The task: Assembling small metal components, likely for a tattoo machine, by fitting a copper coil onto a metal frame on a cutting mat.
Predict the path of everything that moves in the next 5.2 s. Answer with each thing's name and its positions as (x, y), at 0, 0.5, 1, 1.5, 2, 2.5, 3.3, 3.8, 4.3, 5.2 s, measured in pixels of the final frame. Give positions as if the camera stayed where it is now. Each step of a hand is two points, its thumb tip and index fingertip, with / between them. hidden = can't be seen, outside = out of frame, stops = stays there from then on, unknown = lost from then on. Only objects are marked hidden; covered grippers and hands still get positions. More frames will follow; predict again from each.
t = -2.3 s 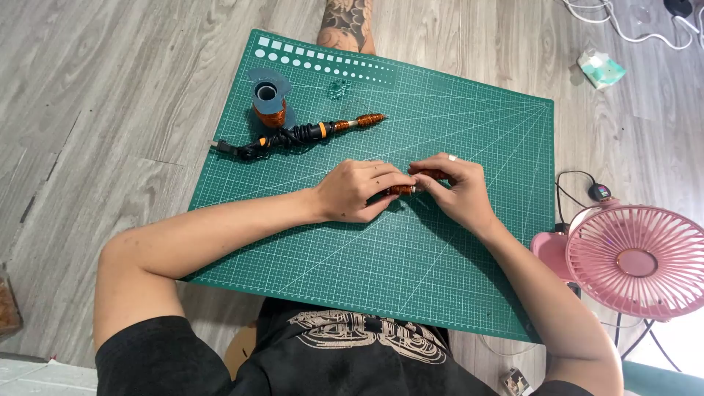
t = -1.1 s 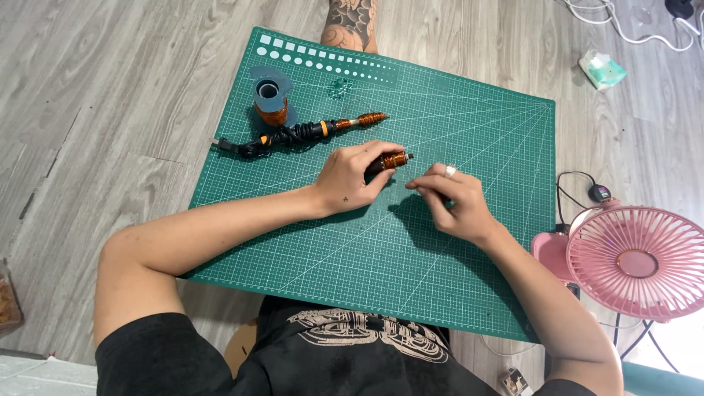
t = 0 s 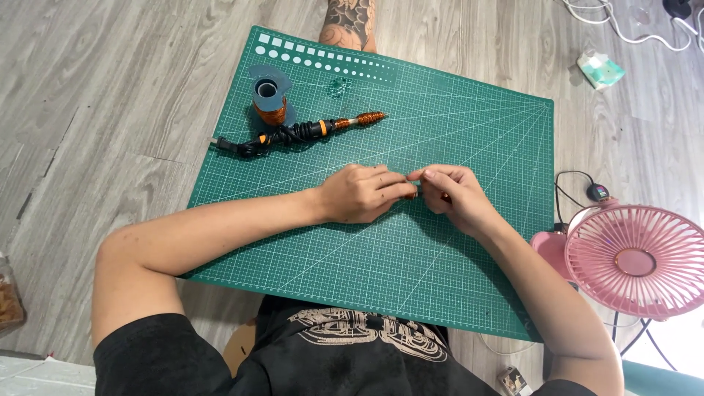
dark-handled tool wound with copper wire: (405, 195) (395, 181) (400, 185) (405, 178) (401, 182) (408, 187) (401, 184) (406, 188) (399, 173) (400, 172)
small copper wire coil: (445, 197) hidden hidden hidden hidden (444, 178) (441, 179) (439, 180) (437, 182) (434, 185)
left hand: (398, 191)/(410, 188) (396, 184)/(407, 173) (395, 189)/(406, 175) (398, 182)/(415, 165) (395, 182)/(412, 168) (397, 186)/(412, 175) (395, 187)/(404, 176) (398, 189)/(412, 176) (393, 179)/(404, 164) (396, 178)/(406, 161)
right hand: (429, 173)/(412, 178) (413, 181)/(408, 179) (419, 172)/(417, 175) (421, 170)/(414, 171) (421, 175)/(414, 173) (420, 171)/(417, 171) (421, 176)/(419, 177) (417, 175)/(413, 175) stops

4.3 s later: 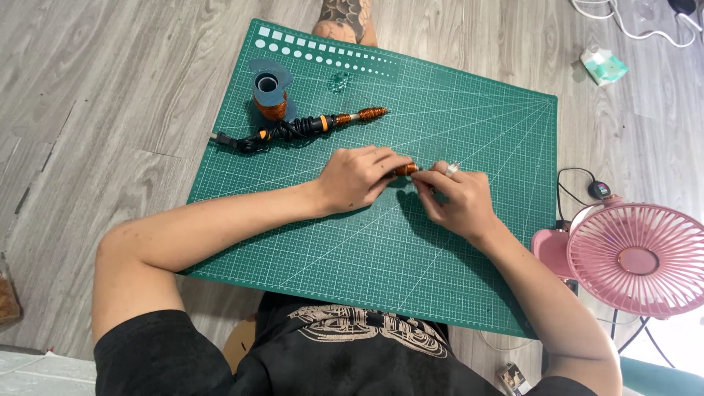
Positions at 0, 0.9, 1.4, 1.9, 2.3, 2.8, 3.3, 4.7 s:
dark-handled tool wound with copper wire: (403, 169) (403, 168) (405, 180) (408, 172) (403, 170) (406, 188) (398, 160) (398, 168)
small copper wire coil: (441, 178) (438, 182) (442, 180) (447, 178) (447, 178) (447, 177) hidden (423, 189)
left hand: (396, 175)/(408, 160) (399, 174)/(410, 157) (397, 184)/(410, 171) (403, 181)/(414, 163) (396, 176)/(408, 159) (398, 192)/(416, 178) (394, 169)/(407, 148) (407, 179)/(415, 158)
right hand: (420, 177)/(418, 178) (416, 175)/(413, 177) (424, 173)/(420, 176) (427, 169)/(421, 169) (421, 176)/(418, 178) (422, 165)/(422, 169) (416, 179)/(413, 180) (404, 187)/(408, 181)

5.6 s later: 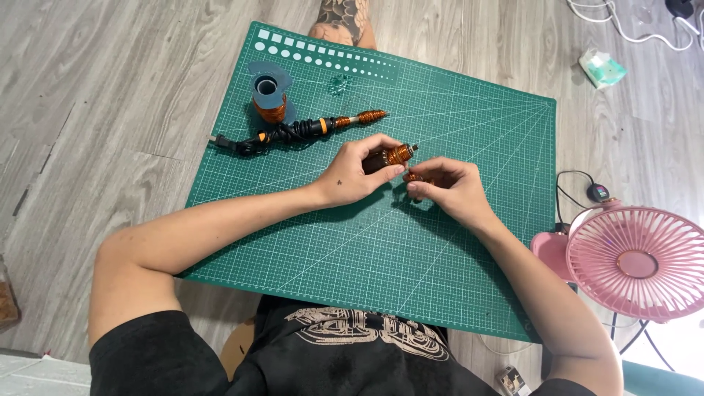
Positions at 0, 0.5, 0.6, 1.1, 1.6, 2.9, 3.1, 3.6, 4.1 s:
dark-handled tool wound with copper wire: (392, 156) (392, 160) (395, 164) (380, 136) (381, 139) (366, 133) (381, 164) (387, 177) (398, 183)
small copper wire coil: (421, 178) (432, 169) (437, 164) (427, 177) (454, 155) hidden hidden (512, 232) (512, 232)
left hand: (401, 168)/(405, 150) (399, 171)/(404, 155) (402, 177)/(407, 162) (389, 145)/(391, 135) (392, 148)/(392, 134) (382, 140)/(383, 124) (386, 172)/(391, 153) (389, 186)/(395, 167) (393, 188)/(403, 171)
right hand: (411, 189)/(413, 170) (423, 178)/(431, 163) (423, 170)/(437, 158) (413, 186)/(413, 167) (435, 161)/(442, 144) (412, 172)/(430, 136) (412, 182)/(441, 131) (411, 185)/(407, 184) (424, 182)/(414, 184)

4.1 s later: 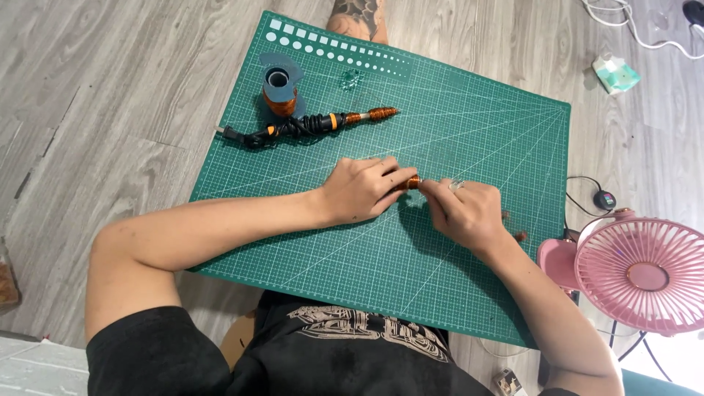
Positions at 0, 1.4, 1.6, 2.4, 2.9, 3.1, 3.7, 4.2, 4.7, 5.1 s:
dark-handled tool wound with copper wire: (408, 183) (404, 185) (403, 189) (397, 173) (403, 183) (402, 187) (405, 196) (399, 179) (404, 182) (406, 184)
left hand: (403, 187)/(414, 170) (400, 190)/(411, 174) (404, 195)/(409, 176) (406, 181)/(409, 162) (407, 189)/(407, 172) (407, 194)/(407, 174) (410, 202)/(416, 183) (405, 184)/(408, 166) (408, 187)/(408, 170) (406, 191)/(407, 173)
right hand: (436, 183)/(425, 184) (424, 184)/(423, 187) (426, 182)/(425, 186) (419, 185)/(417, 187) (423, 183)/(422, 187) (427, 180)/(424, 184) (421, 177)/(420, 181) (416, 189)/(415, 190) (424, 186)/(419, 192) (427, 187)/(423, 193)

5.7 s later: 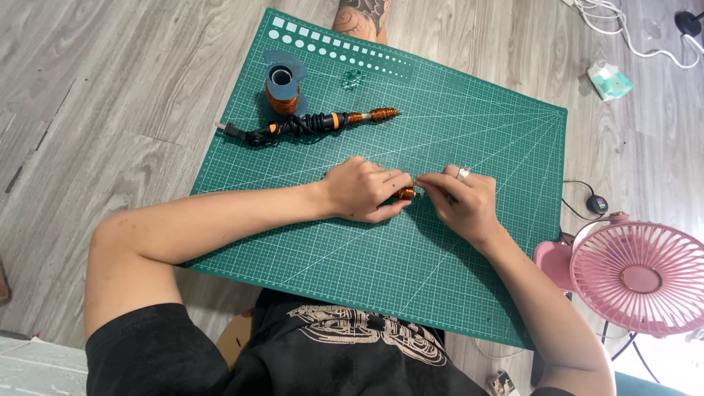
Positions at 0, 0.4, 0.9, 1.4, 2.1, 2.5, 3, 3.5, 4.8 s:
dark-handled tool wound with copper wire: (403, 194) (403, 196) (400, 176) (405, 185) (402, 195) (399, 176) (405, 184) (403, 195) (406, 188)
left hand: (405, 200)/(407, 179) (407, 202)/(409, 184) (407, 183)/(410, 166) (406, 192)/(408, 174) (406, 200)/(409, 184) (407, 182)/(408, 164) (407, 190)/(405, 175) (407, 203)/(408, 186) (402, 191)/(417, 179)
right hand: (425, 176)/(422, 179) (420, 180)/(417, 180) (418, 186)/(415, 186) (423, 185)/(418, 188) (421, 182)/(418, 182) (413, 190)/(412, 189) (422, 189)/(420, 193) (421, 180)/(421, 181) (426, 174)/(421, 178)

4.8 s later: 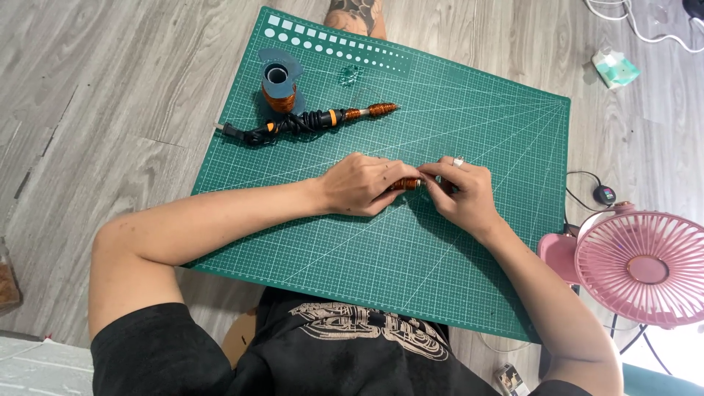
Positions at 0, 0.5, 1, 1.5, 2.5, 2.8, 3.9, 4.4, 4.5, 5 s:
dark-handled tool wound with copper wire: (405, 184) (401, 165) (408, 186) (407, 164) (405, 164) (411, 181) (411, 166) (412, 182) stops
left hand: (400, 187)/(415, 175) (402, 175)/(411, 152) (392, 185)/(414, 176) (396, 171)/(416, 155) (400, 166)/(407, 158) (403, 176)/(413, 171) (405, 168)/(412, 158) (408, 180)/(415, 173) (408, 181)/(414, 171) (408, 187)/(413, 176)
right hand: (424, 170)/(419, 173) (416, 183)/(413, 183) (431, 167)/(428, 170) (423, 180)/(418, 181) (421, 179)/(419, 181) (437, 165)/(431, 168) (422, 177)/(418, 175) (435, 165)/(433, 167) (430, 168)/(427, 168) (437, 170)/(430, 173)

